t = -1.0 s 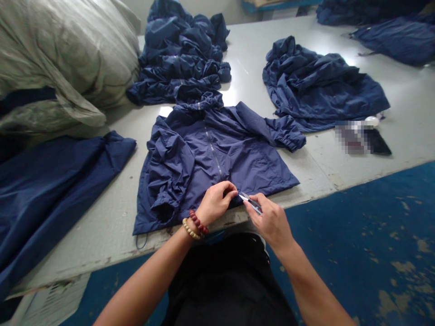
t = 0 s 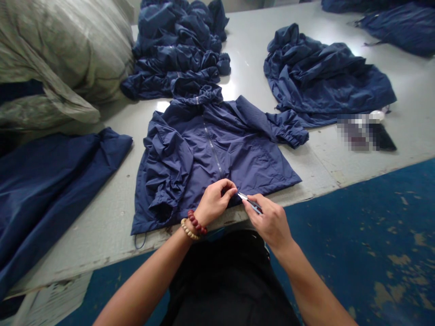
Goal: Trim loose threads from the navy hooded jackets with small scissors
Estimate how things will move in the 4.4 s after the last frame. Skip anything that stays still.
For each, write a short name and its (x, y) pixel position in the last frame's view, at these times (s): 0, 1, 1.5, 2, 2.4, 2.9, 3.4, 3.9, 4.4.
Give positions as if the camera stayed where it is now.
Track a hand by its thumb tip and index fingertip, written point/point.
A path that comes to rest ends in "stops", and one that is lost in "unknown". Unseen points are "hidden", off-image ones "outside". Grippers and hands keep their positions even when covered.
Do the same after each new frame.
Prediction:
small thread scissors: (249, 202) (298, 225) (320, 214) (338, 205) (298, 138) (317, 137) (307, 178) (309, 198) (302, 199)
left hand: (236, 190)/(236, 192) (297, 217)/(285, 220) (320, 263)/(317, 253) (275, 221)/(281, 216) (221, 192)/(219, 171) (234, 194)/(233, 178) (263, 191)/(260, 192) (271, 194)/(265, 191) (273, 185)/(263, 187)
right hand: (246, 202)/(246, 201) (287, 220)/(284, 217) unknown

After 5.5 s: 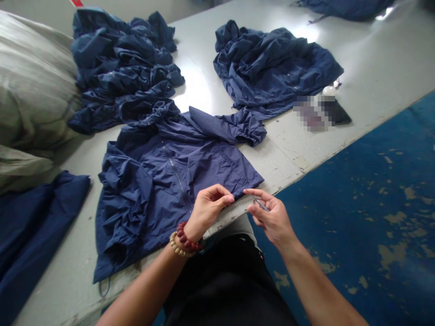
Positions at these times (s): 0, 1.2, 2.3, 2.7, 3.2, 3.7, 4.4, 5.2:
small thread scissors: (261, 205) (340, 283) (251, 197) (258, 187) (258, 129) (231, 105) (163, 183) (216, 130)
navy hooded jacket: (175, 174) (171, 174) (171, 174) (167, 174) (180, 174) (170, 178) (165, 183) (181, 180)
left hand: (237, 197)/(230, 200) (307, 262)/(300, 236) (203, 222)/(202, 197) (197, 226)/(196, 201) (141, 222)/(121, 204) (146, 212)/(135, 193) (143, 172)/(151, 172) (83, 174)/(83, 165)
right hand: (247, 203)/(245, 190) (332, 277)/(329, 268) (244, 197)/(246, 188) (244, 187)/(248, 185) (249, 133)/(260, 129) (221, 102)/(232, 111) (149, 189)/(155, 184) (208, 136)/(215, 135)

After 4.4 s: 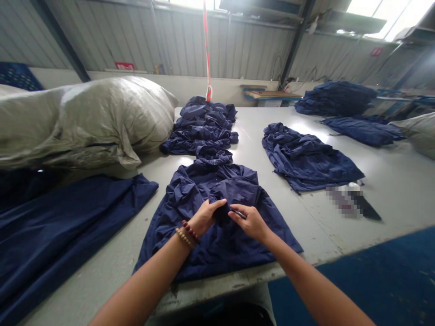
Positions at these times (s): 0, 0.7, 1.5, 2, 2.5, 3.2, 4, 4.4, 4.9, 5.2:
small thread scissors: (238, 213) (265, 185) (175, 254) (86, 244) (145, 172) (264, 154) (241, 190) (277, 202) (288, 223) (303, 239)
navy hooded jacket: (219, 213) (220, 214) (228, 210) (223, 209) (223, 212) (226, 215) (225, 211) (227, 213) (225, 213) (224, 230)
left hand: (226, 200)/(225, 201) (174, 184)/(174, 177) (165, 220)/(167, 218) unknown
right hand: (230, 214)/(228, 211) (259, 187)/(262, 188) (173, 264)/(181, 246) (103, 241)/(101, 248) (145, 174)/(131, 176) (263, 159)/(263, 161) (243, 190)/(237, 182) (277, 203)/(272, 196) (294, 227)/(294, 231) (298, 235)/(299, 240)

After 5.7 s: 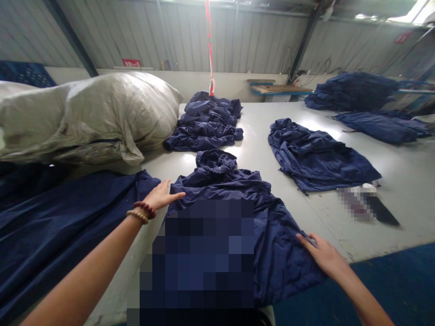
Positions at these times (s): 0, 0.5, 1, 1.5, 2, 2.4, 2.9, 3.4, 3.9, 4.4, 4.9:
small thread scissors: (309, 240) (315, 204) (392, 121) (423, 90) (364, 154) (377, 151) (376, 152) (300, 171) (201, 194) (196, 212) (193, 214)
navy hooded jacket: (228, 228) (238, 222) (284, 163) (316, 124) (305, 156) (310, 155) (315, 161) (307, 155) stops
navy hooded jacket: (65, 231) (65, 231) (65, 231) (65, 231) (65, 231) (65, 231) (65, 231) (65, 231) (65, 231) (65, 231) (24, 250)
left hand: (184, 195)/(173, 184) (208, 166)/(207, 162) (286, 77)/(272, 85) (308, 61)/(303, 65) (289, 129)/(281, 134) (302, 143)/(300, 147) (306, 177)/(303, 179) (261, 187)/(261, 186) (188, 202)/(189, 193) (177, 236)/(175, 219) (127, 215)/(130, 212)
right hand: (298, 235)/(301, 240) (301, 200)/(302, 205) (376, 119)/(370, 126) (407, 93)/(407, 99) (357, 151)/(361, 159) (365, 150)/(376, 158) (367, 149)/(382, 157) unknown

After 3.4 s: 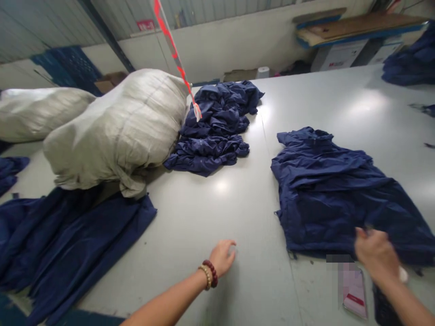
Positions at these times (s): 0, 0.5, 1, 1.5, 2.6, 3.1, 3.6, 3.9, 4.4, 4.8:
small thread scissors: (292, 233) (184, 236) (179, 250) (176, 253) (174, 258) (171, 257) (173, 256) (146, 239) (97, 219) (88, 230)
navy hooded jacket: hidden hidden hidden hidden (146, 278) (157, 258) (149, 267) (105, 283) stops
navy hooded jacket: (92, 249) (92, 249) (92, 249) (91, 252) (134, 255) (138, 236) (126, 237) (123, 235) (94, 224) (67, 243)
left hand: (233, 253)/(237, 246) (170, 247)/(172, 236) (161, 271)/(161, 256) (130, 247)/(133, 241) (174, 274)/(179, 273) (150, 243)/(146, 230) (133, 239)/(130, 229) (126, 262)/(109, 248) (53, 259)/(48, 254) (53, 271)/(48, 265)

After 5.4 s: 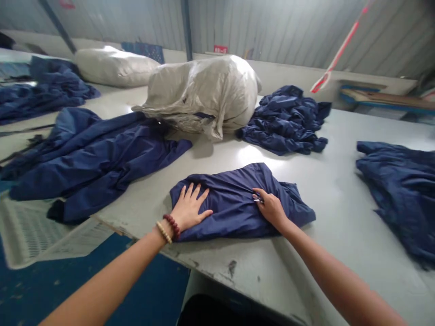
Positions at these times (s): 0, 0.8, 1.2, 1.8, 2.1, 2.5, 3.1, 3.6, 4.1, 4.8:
small thread scissors: (258, 198) (326, 196) (353, 156) (378, 254) (328, 229) (367, 293) outside outside outside outside
navy hooded jacket: (235, 201) (298, 224) (305, 169) (306, 206) (307, 210) (317, 232) (313, 268) (315, 272) (310, 259) (305, 250)
left hand: (212, 211)/(210, 191) (252, 186)/(249, 182) (258, 138)/(253, 137) (233, 217)/(245, 216) (267, 210)/(266, 197) (264, 278)/(269, 274) (261, 306)/(264, 291) outside/(261, 324) (242, 299)/(245, 289) (245, 284)/(239, 278)
right hand: (257, 198)/(254, 191) (316, 199)/(322, 202) (341, 156)/(342, 157) (361, 252)/(350, 239) (316, 228)/(317, 220) (348, 286)/(340, 278) outside outside outside (334, 320)/(333, 321)

